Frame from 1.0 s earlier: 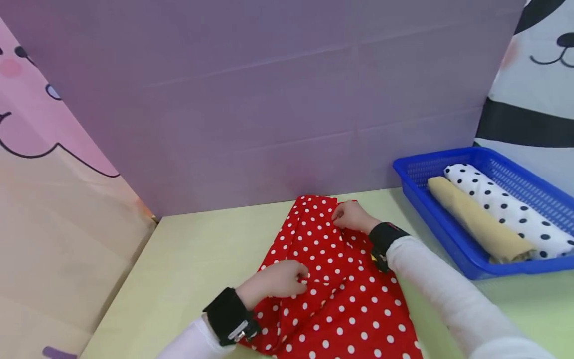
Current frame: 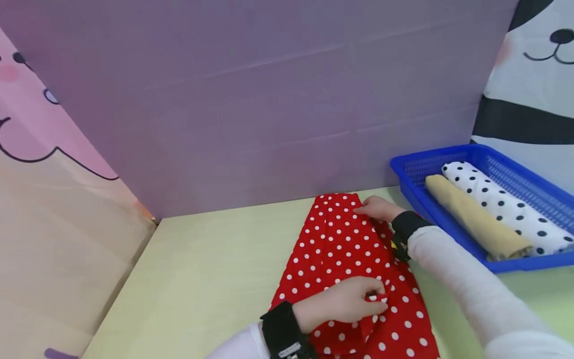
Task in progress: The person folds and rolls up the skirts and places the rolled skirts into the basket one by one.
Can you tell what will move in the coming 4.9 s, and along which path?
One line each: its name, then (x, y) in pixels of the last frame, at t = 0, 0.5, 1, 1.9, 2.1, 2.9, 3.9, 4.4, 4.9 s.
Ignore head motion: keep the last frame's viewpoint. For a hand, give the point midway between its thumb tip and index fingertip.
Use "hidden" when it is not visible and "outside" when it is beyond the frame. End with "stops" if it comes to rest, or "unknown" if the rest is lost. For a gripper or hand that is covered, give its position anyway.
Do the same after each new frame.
red skirt with white polka dots: (352, 287) (361, 286) (368, 286) (320, 271) (317, 271) (318, 269) (317, 269) (310, 269) (309, 272)
left hand: (382, 307) (381, 293) (392, 287) (299, 245) (331, 261) (356, 341) (346, 343) (343, 338) (339, 345)
right hand: (361, 212) (377, 211) unknown

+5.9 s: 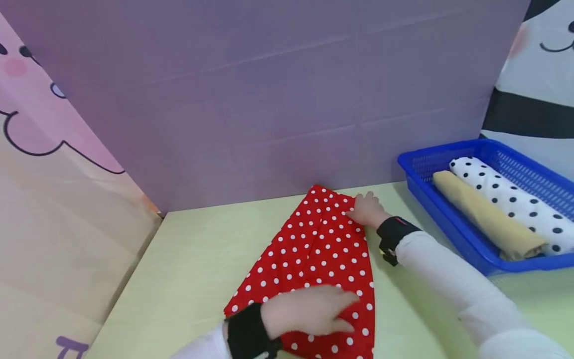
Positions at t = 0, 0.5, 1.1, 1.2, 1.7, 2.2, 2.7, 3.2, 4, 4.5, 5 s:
red skirt with white polka dots: (312, 274) (317, 274) (336, 274) (340, 274) (347, 275) (346, 275) (345, 276) (344, 276) (342, 273) (337, 266) (338, 256)
left hand: (351, 319) (296, 253) (308, 258) (311, 259) (314, 237) (317, 226) (308, 262) (310, 282) (312, 287) (315, 286) (327, 282)
right hand: (354, 209) (332, 245) (340, 240) (342, 239) (343, 250) (339, 262) (350, 268) (369, 283) (370, 279) (370, 265) (368, 243)

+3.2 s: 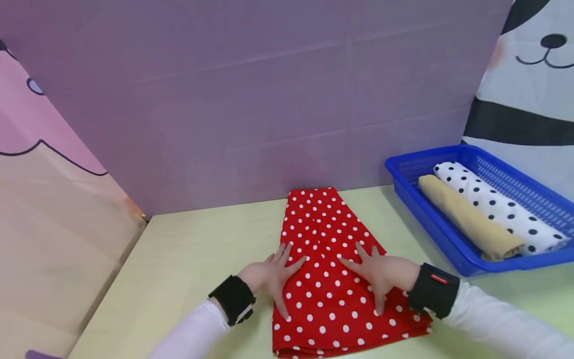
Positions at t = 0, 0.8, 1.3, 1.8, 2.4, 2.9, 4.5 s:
red skirt with white polka dots: (334, 278) (332, 275) (327, 269) (327, 259) (325, 251) (325, 251) (325, 241)
left hand: (300, 285) (302, 290) (305, 288) (317, 285) (335, 285) (284, 252) (268, 254)
right hand: (358, 285) (359, 280) (359, 267) (357, 245) (353, 233) (349, 275) (364, 261)

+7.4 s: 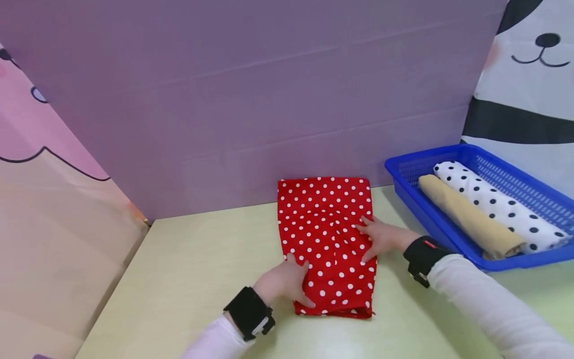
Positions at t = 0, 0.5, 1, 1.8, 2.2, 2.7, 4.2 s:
left hand: (311, 285) (323, 287) (319, 286) (319, 285) (331, 299) (336, 321) (329, 295)
right hand: (358, 242) (364, 240) (360, 253) (373, 305) (371, 307) (372, 315) (367, 293)

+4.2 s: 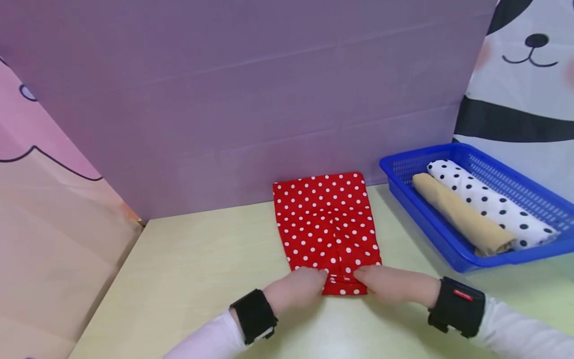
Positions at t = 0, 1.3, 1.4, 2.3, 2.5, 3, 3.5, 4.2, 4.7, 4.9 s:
red skirt with white polka dots: (329, 233) (328, 232) (328, 232) (328, 228) (328, 227) (321, 229) (319, 234) (318, 234) (316, 230) (316, 228)
left hand: (325, 293) (333, 290) (333, 291) (329, 275) (332, 270) (329, 267) (324, 269) (329, 279) (327, 270) (327, 264)
right hand: (362, 290) (371, 274) (371, 274) unknown

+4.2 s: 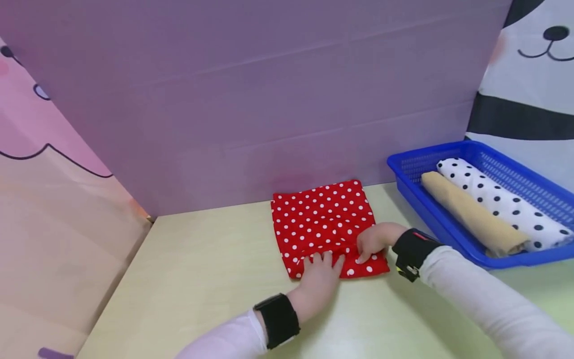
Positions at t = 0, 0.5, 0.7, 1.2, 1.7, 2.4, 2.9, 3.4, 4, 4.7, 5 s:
red skirt with white polka dots: (326, 232) (325, 228) (324, 226) (323, 229) (325, 232) (329, 239) (328, 237) (324, 240) (324, 243) (332, 247) (333, 247)
left hand: (337, 277) (335, 268) (335, 262) (333, 253) (328, 269) (338, 273) (335, 267) (333, 265) (336, 275) stops
right hand: (362, 262) (363, 256) (354, 262) (351, 261) (347, 262) (351, 268) (345, 266) (343, 264) (342, 271) (348, 275) (348, 275)

